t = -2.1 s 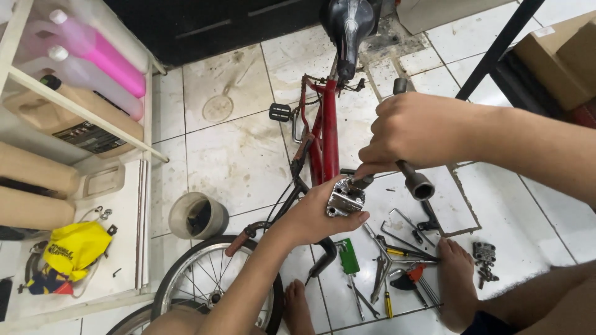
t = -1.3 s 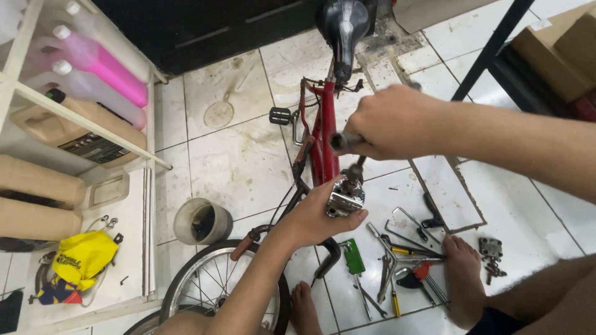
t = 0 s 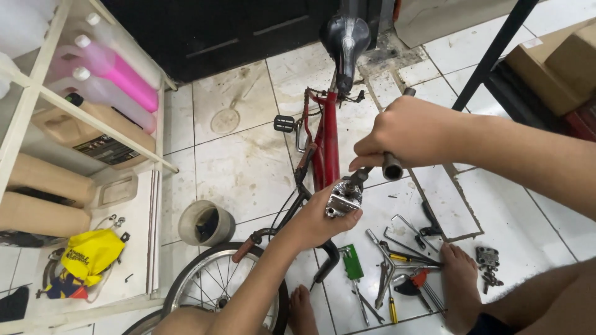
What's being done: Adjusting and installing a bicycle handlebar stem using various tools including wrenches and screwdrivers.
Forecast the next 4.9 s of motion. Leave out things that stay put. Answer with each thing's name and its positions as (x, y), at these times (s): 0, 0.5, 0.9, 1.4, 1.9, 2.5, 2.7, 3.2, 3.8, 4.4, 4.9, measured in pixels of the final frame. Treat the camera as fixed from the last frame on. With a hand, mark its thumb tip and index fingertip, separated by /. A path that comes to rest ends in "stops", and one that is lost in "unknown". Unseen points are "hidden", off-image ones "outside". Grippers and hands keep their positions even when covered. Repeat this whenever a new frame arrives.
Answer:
T-handle socket wrench: (386, 154) (362, 158) (359, 156) (372, 154) (359, 156) (374, 159) (372, 161) (368, 153) (374, 157) (359, 157) (386, 161)
left hand: (359, 218)/(356, 202) (358, 213)/(353, 205) (356, 213)/(353, 200) (356, 216)/(355, 201) (351, 215)/(349, 201) (357, 210)/(351, 175) (349, 211)/(349, 197) (358, 207)/(347, 175) (358, 211)/(349, 177) (355, 212)/(351, 194) (353, 212)/(352, 200)
right hand: (361, 164)/(376, 160) (338, 167)/(363, 165) (351, 165)/(363, 160) (345, 181)/(367, 166) (343, 150)/(361, 155) (344, 181)/(371, 164) (341, 173)/(368, 166) (350, 154)/(376, 157) (345, 168)/(371, 159) (341, 148)/(366, 157) (359, 175)/(360, 167)

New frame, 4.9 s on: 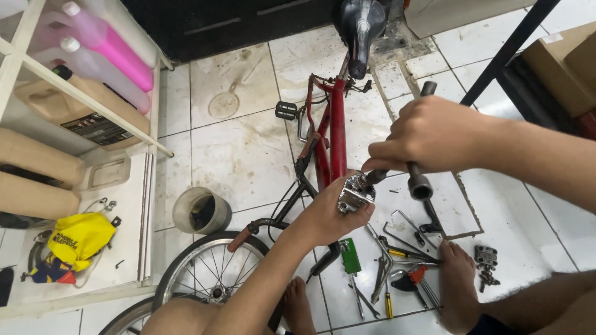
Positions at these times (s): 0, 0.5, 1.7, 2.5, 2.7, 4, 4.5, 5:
T-handle socket wrench: (406, 156) (388, 153) (402, 155) (378, 154) (385, 147) (404, 161) (395, 157) (376, 136)
left hand: (370, 210)/(366, 197) (368, 201)/(361, 189) (376, 205)/(374, 190) (373, 206)/(356, 171) (376, 209)/(360, 171) (387, 212)/(365, 172) (376, 211)/(360, 172) (370, 220)/(363, 193)
right hand: (376, 169)/(376, 162) (349, 158)/(381, 157) (395, 178)/(397, 167) (358, 153)/(393, 152) (362, 151)/(406, 143) (383, 186)/(414, 173) (380, 183)/(400, 165) (367, 175)/(391, 168)

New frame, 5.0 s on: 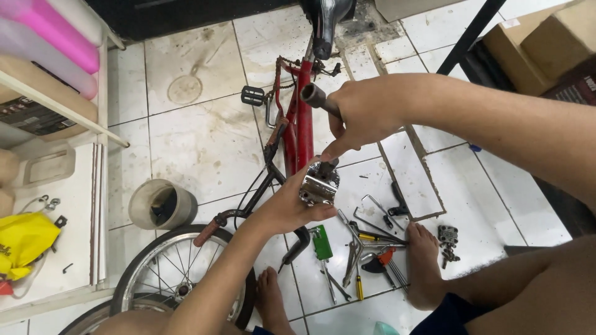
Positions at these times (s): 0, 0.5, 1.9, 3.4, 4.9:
T-handle socket wrench: (337, 116) (340, 119) (336, 130) (379, 193) (385, 239)
left hand: (332, 209)/(326, 179) (330, 205)/(332, 174) (317, 199)/(327, 180) (325, 192)/(333, 155) (326, 198)/(324, 180)
right hand: (328, 160)/(353, 151) (331, 157)/(353, 146) (326, 162)/(350, 144) (366, 182)/(357, 188) (302, 242)/(304, 233)

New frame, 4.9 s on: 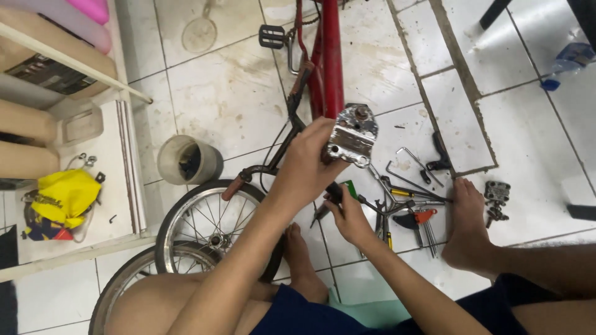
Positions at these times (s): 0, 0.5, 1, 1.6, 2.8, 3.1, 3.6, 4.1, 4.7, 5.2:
red bicycle frame with chrome stem: (329, 70) (330, 75) (323, 74) (332, 72) (361, 62) (366, 58) (356, 3) (347, 10) outside outside
black handlebar with orange grips: (285, 144) (285, 144) (285, 144) (288, 141) (211, 77) (281, 12) (453, 60) (444, 88) (468, 77) (447, 78)
left hand: (354, 156)/(352, 134) (374, 157)/(366, 130) (363, 167)/(353, 123) (266, 139)/(273, 146) (220, 76)/(208, 93) (317, 6)/(284, 13) (527, 85)/(438, 56) (521, 116)/(453, 68) (536, 88)/(488, 47) (454, 83)/(532, 31)
right hand: (327, 201)/(330, 192) (349, 203)/(348, 180) (353, 178)/(357, 154) (337, 177)/(344, 161) (353, 174)/(358, 160) (355, 176)/(358, 163) (348, 185)/(358, 175) (352, 197)/(351, 170) (370, 177)/(388, 135) (506, 110)/(495, 57)

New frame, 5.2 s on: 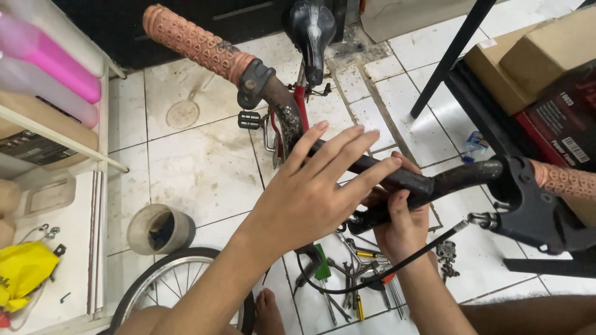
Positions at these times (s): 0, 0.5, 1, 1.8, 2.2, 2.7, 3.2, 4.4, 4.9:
red bicycle frame with chrome stem: (300, 112) (300, 112) (281, 148) (297, 162) (294, 161) (293, 158) (287, 161) (280, 178) (279, 156)
black handlebar with orange grips: (365, 172) (354, 166) (359, 165) (337, 173) (324, 177) (329, 169) (340, 174) (338, 168) (324, 178)
left hand: (364, 178)/(395, 155) (294, 146)/(236, 97) (279, 168)/(299, 172) (307, 247)/(295, 251) (307, 244)/(296, 251) (304, 244)/(291, 251) (305, 241)/(293, 253) (313, 265)/(291, 260) (329, 258)/(310, 244)
right hand: (402, 193)/(395, 157) (401, 185)/(388, 155) (423, 191)/(385, 156) (388, 207)/(360, 169) (373, 210)/(347, 170) (380, 195)/(351, 159) (394, 190)/(360, 158) (405, 176)/(356, 152) (390, 176)/(342, 156)

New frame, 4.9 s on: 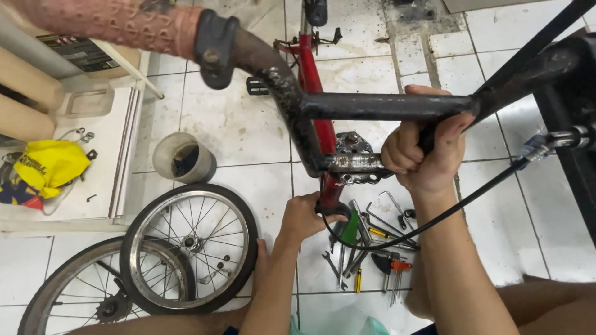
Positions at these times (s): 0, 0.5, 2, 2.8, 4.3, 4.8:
red bicycle frame with chrome stem: (317, 107) (301, 103) stops
black handlebar with orange grips: (382, 112) (331, 125) (328, 132) (332, 134) hidden hidden
chrome stem clamp plate: (464, 245) (464, 245) (464, 245) (464, 245) (480, 240) (485, 230)
left hand: (346, 220)/(329, 203) (337, 217)/(312, 214) (340, 141)/(308, 119) (333, 147)/(316, 128) unknown
right hand: (467, 121)/(412, 89) (416, 133)/(355, 104) (373, 150)/(371, 146) (326, 188)/(359, 152) (461, 239)/(491, 240) (465, 229)/(498, 229)

